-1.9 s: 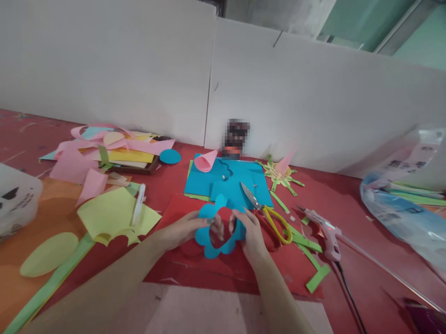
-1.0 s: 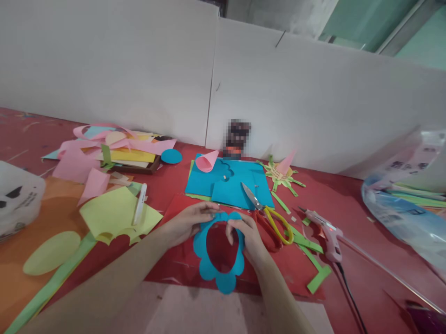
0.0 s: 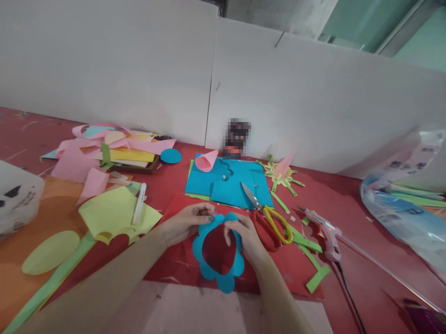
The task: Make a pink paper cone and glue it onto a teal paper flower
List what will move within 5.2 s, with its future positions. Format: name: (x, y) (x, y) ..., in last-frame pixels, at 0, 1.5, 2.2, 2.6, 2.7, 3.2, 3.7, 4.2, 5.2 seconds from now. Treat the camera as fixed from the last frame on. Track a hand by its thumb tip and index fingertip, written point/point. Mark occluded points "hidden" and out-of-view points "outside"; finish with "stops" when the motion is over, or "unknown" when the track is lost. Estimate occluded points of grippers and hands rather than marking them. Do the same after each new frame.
teal paper flower ring: (219, 251) (213, 255) (224, 220) (222, 222) (222, 220) (220, 212) (222, 214) (221, 215) (222, 210)
left hand: (213, 218)/(212, 214) (214, 217)/(210, 222) (207, 203)/(207, 204) (211, 208)/(211, 208) (209, 206)/(209, 205) (203, 198)/(206, 201) (207, 202)/(206, 206) (204, 203)/(202, 205) (199, 198)/(200, 199)
right hand: (226, 222)/(227, 235) (221, 224)/(223, 237) (243, 204)/(236, 209) (244, 204)/(237, 208) (247, 202)/(235, 207) (240, 205)/(240, 217) (241, 206)/(242, 218) (239, 206)/(239, 219) (249, 203)/(248, 217)

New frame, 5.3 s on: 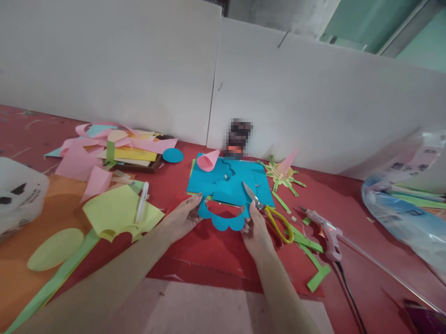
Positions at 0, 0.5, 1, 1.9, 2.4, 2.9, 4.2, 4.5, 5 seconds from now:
teal paper flower ring: (224, 209) (224, 208) (221, 207) (223, 199) (231, 195) (236, 192) (227, 194) (230, 194) (240, 192)
pink paper cone: (208, 161) (208, 161) (208, 161) (208, 161) (208, 161) (209, 160) (220, 163) (216, 163) (223, 178)
left hand: (201, 196)/(202, 198) (201, 196)/(204, 197) (200, 194)/(202, 198) (205, 196)/(208, 196) (199, 185)/(201, 178) (200, 164)/(195, 156) (213, 180)/(215, 167) (210, 173)/(213, 159) (195, 186)/(202, 182)
right hand: (251, 202)/(249, 216) (250, 202)/(247, 214) (245, 204)/(245, 213) (245, 206)/(247, 212) (252, 206)/(253, 211) (254, 206)/(255, 212) (246, 207)/(247, 210) (248, 206)/(249, 212) (259, 204)/(260, 207)

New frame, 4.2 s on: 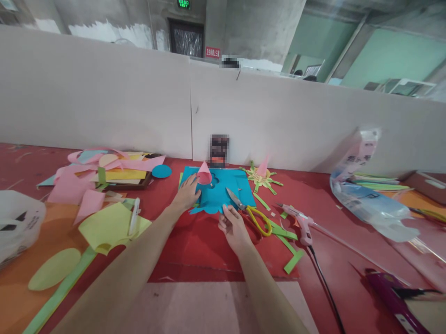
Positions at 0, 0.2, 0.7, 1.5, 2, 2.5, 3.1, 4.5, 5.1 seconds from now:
teal paper flower ring: (209, 199) (211, 199) (220, 197) (218, 197) (214, 199) (219, 200) (219, 199) (249, 199) (222, 209)
pink paper cone: (204, 173) (200, 174) (206, 186) (218, 213) (212, 215) (211, 208) (211, 208) (211, 214) (212, 215)
left hand: (199, 190)/(201, 178) (196, 183)/(197, 171) (181, 196)/(187, 192) (198, 206)/(201, 199) (206, 217)/(215, 204) (214, 229)/(210, 196) (214, 224)/(209, 196) (215, 227)/(213, 200) (212, 225)/(215, 204)
right hand: (225, 208)/(227, 211) (227, 207)/(229, 212) (236, 204)/(238, 207) (231, 205)/(232, 207) (229, 205)/(231, 208) (222, 207)/(224, 211) (222, 207)/(224, 212) (235, 212)/(236, 212) (218, 225)/(215, 225)

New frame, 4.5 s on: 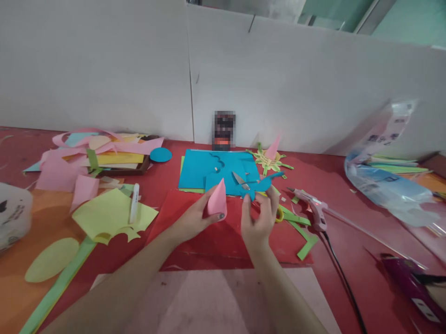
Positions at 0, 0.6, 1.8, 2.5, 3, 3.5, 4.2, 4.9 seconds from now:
teal paper flower ring: (264, 185) (233, 196) (222, 189) (219, 201) (216, 205) (215, 208) stops
pink paper cone: (218, 200) (219, 202) (219, 196) (226, 196) (222, 198) (219, 193) stops
left hand: (224, 214)/(219, 186) (219, 212)/(222, 189) (212, 207)/(218, 187) (216, 213)/(223, 190) (221, 212)/(223, 185) (219, 214)/(219, 187) (205, 194)/(199, 175) (209, 198)/(213, 183)
right hand: (247, 199)/(248, 199) (229, 214)/(226, 215) (216, 213)/(212, 206) (218, 211)/(206, 196) (221, 211)/(225, 194) (214, 209)/(226, 184) (217, 206)/(221, 191) (217, 206)/(223, 190)

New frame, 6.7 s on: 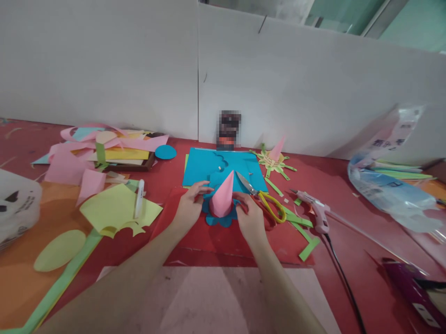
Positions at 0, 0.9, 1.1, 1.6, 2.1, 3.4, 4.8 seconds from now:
teal paper flower ring: (221, 207) (225, 207) (226, 207) (222, 206) (224, 207) (221, 207) (224, 216)
left hand: (203, 196)/(210, 184) (219, 211)/(223, 184) (216, 210)/(220, 184) (205, 202)/(215, 183) (222, 206)/(221, 185) (204, 198)/(207, 183) (228, 216)/(224, 185)

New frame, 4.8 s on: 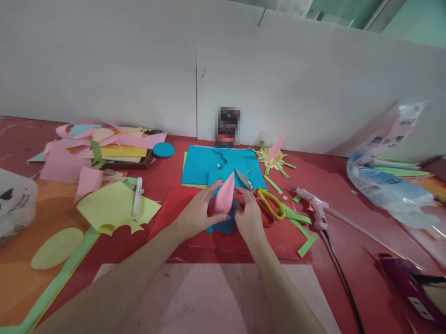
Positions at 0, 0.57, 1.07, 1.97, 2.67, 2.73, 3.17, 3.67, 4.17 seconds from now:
teal paper flower ring: (223, 213) (223, 212) (223, 212) (222, 211) (219, 208) (219, 208) (216, 208) (217, 197) (175, 169)
pink paper cone: (225, 196) (222, 196) (222, 197) (249, 188) stops
left hand: (226, 213)/(222, 182) (225, 214)/(221, 183) (225, 218)/(222, 182) (219, 201)/(218, 180) (208, 196)/(212, 186) (207, 196)/(212, 186) (204, 196)/(213, 187) (202, 189)/(213, 184) (189, 181)/(177, 167)
right hand: (239, 204)/(234, 189) (241, 204)/(233, 191) (245, 203)/(236, 194) (240, 190)/(246, 180) (240, 190)/(248, 179) (240, 190)/(248, 179) (241, 190)/(248, 179) (243, 190)/(251, 180) (243, 190)/(247, 185)

